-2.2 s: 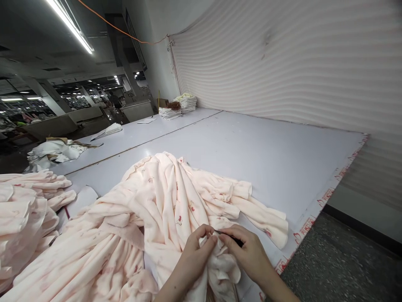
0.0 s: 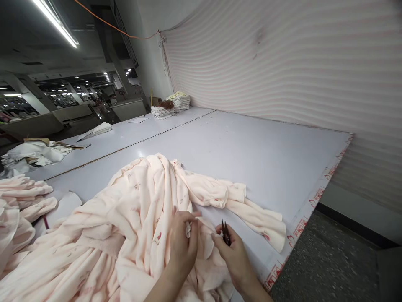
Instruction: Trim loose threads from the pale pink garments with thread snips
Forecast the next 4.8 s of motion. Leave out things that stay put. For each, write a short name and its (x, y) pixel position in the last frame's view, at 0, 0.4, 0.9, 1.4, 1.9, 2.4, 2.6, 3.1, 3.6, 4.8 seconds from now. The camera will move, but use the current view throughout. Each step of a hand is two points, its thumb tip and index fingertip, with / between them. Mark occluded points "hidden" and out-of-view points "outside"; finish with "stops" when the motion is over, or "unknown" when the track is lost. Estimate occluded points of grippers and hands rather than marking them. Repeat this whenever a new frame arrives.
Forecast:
black thread snips: (225, 233) (232, 243) (224, 243) (222, 229) (218, 228) (220, 227) (223, 220) (229, 201) (217, 210) (216, 212)
left hand: (194, 222)/(195, 224) (202, 234)/(206, 236) (198, 237)/(204, 239) (202, 233)/(203, 235) (208, 228)/(208, 227) (208, 225)/(210, 230) (202, 219)/(204, 224) (215, 220)/(208, 201) (203, 220)/(202, 209) (195, 217)/(200, 215)
right hand: (214, 236)/(215, 234) (221, 238)/(216, 236) (213, 243)/(209, 246) (213, 228)/(213, 232) (210, 223)/(208, 228) (211, 228)/(207, 229) (217, 216)/(213, 217) (223, 192)/(222, 202) (216, 213)/(208, 210) (209, 215)/(206, 211)

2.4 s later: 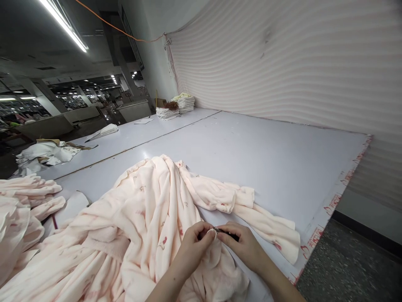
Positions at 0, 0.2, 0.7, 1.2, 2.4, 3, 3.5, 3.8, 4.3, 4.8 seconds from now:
black thread snips: (227, 233) (231, 225) (237, 205) (224, 215) (223, 217) (225, 220) (228, 226) (228, 224) (259, 201) (253, 204)
bunch of pale pink garments: (151, 222) (151, 220) (152, 220) (151, 220) (151, 220) (152, 221) (152, 221) (152, 220) (155, 213) (156, 215)
left hand: (215, 231)/(216, 236) (208, 224)/(210, 230) (222, 225)/(214, 205) (209, 224)/(208, 213) (201, 221)/(206, 219) (211, 222)/(213, 222) (210, 219)/(213, 223) (213, 219)/(214, 225) (206, 212)/(201, 219) (225, 215)/(227, 215)
right hand: (218, 234)/(213, 234) (224, 221)/(220, 221) (230, 195)/(230, 206) (223, 218)/(215, 214) (216, 220)/(213, 215) (216, 218)/(214, 223) (220, 222)/(215, 219) (219, 222)/(215, 222) (255, 201)/(257, 204) (241, 201)/(244, 213)

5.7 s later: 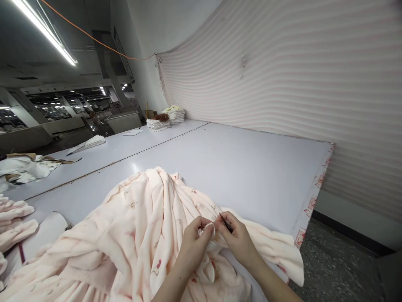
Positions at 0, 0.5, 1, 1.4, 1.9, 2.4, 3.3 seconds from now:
black thread snips: (226, 224) (238, 229) (226, 200) (261, 224) (260, 218) (242, 239) (234, 231)
bunch of pale pink garments: (144, 235) (145, 235) (146, 232) (147, 231) (150, 231) (153, 231) (149, 234)
left hand: (211, 225)/(213, 230) (202, 223)/(194, 229) (194, 220)/(193, 214) (218, 232)/(222, 232) (217, 228)/(215, 231) (216, 231)/(219, 228) (210, 221)/(212, 222)
right hand: (218, 223)/(218, 226) (232, 229)/(229, 221) (223, 200)/(225, 208) (251, 223)/(247, 218) (249, 214)/(248, 217) (236, 237)/(233, 228) (224, 229)/(220, 224)

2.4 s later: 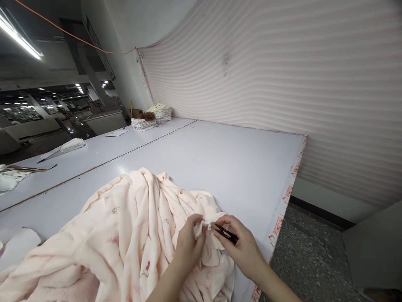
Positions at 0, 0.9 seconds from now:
black thread snips: (225, 233) (218, 227)
left hand: (202, 228)/(205, 226) (195, 219)/(198, 220)
right hand: (220, 232)/(217, 224) (209, 226)/(205, 221)

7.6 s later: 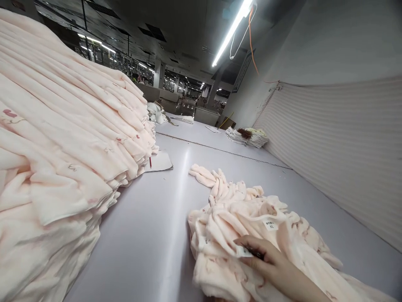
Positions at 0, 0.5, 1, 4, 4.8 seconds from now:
black thread snips: (252, 250) (273, 220) (272, 214) (353, 214) (343, 255)
bunch of pale pink garments: (254, 239) (254, 246) (260, 246) (292, 257) (289, 273)
right hand: (244, 251)/(235, 242) (270, 218)/(272, 216) (264, 211)/(265, 208) (329, 205)/(328, 214) (331, 249)/(319, 243)

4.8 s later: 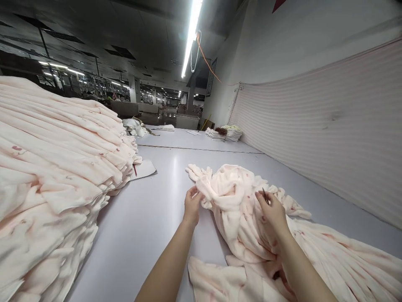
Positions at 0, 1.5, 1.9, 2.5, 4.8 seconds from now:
black thread snips: (266, 197) hidden (162, 202) hidden hidden
bunch of pale pink garments: (251, 226) (242, 159) hidden hidden hidden
red pen: (135, 170) (135, 170) (135, 170) (146, 177) hidden

